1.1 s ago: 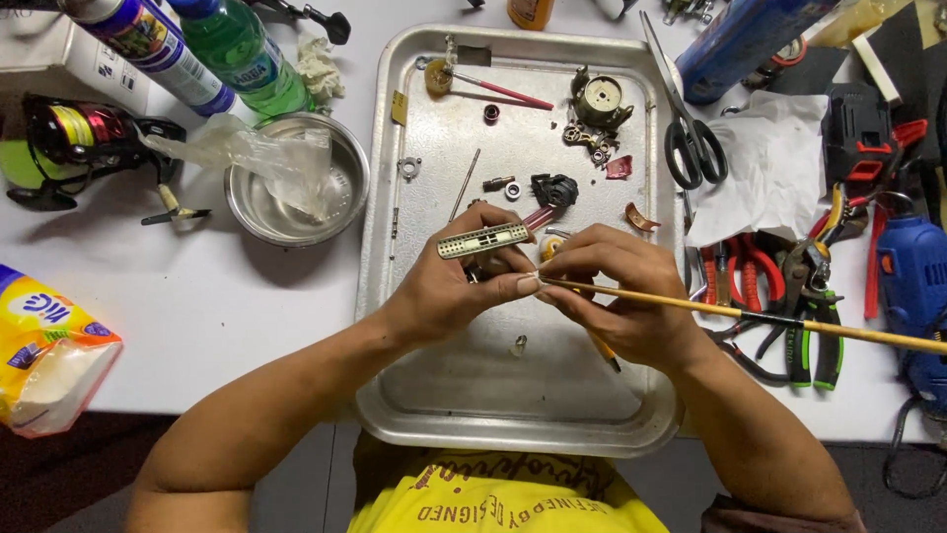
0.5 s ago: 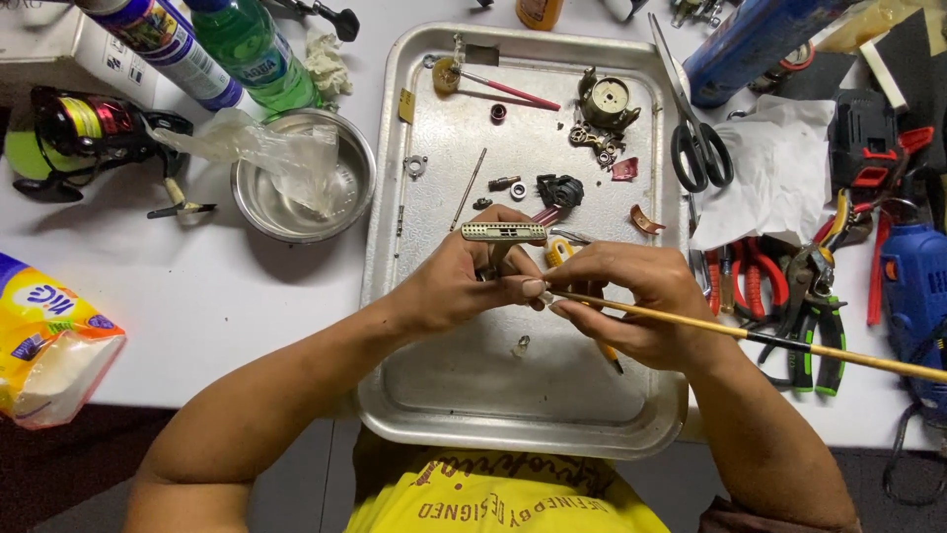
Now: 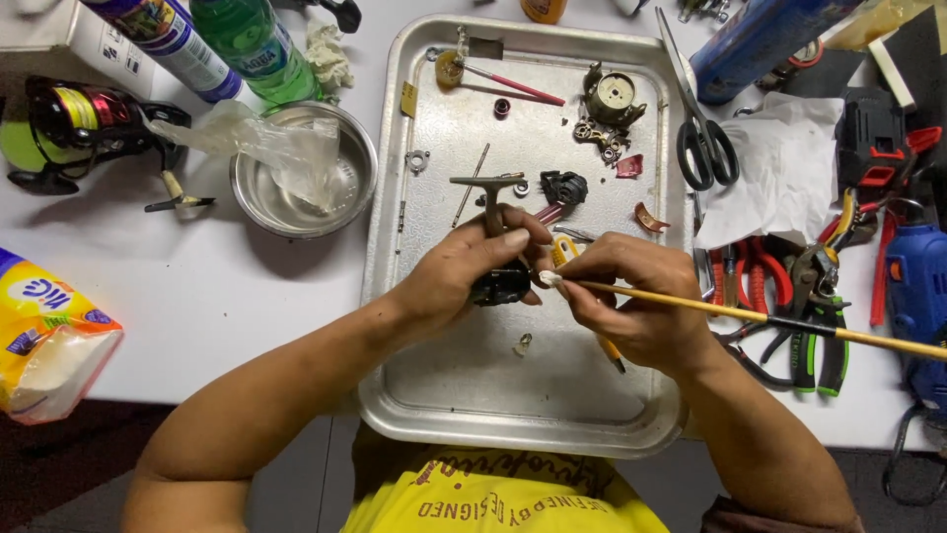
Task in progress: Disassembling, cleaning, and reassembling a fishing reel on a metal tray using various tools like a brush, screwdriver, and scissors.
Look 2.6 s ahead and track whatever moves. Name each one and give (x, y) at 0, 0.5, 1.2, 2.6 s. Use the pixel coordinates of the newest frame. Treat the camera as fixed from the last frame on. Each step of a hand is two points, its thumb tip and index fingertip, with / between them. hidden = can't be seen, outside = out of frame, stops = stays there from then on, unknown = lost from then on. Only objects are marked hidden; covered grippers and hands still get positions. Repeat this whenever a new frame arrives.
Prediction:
long wooden stick with black tape band: (762, 318) (742, 352) (723, 374) (696, 393)
small white tissue wad: (549, 278) (533, 279) (529, 282) (526, 273)
left hand: (523, 233)/(545, 234) (503, 235)/(536, 227) (529, 272)/(543, 213) (516, 267)/(540, 241)
right hand: (557, 282)/(556, 276) (541, 287)/(542, 277) (532, 288)/(535, 282) (551, 293)/(543, 275)

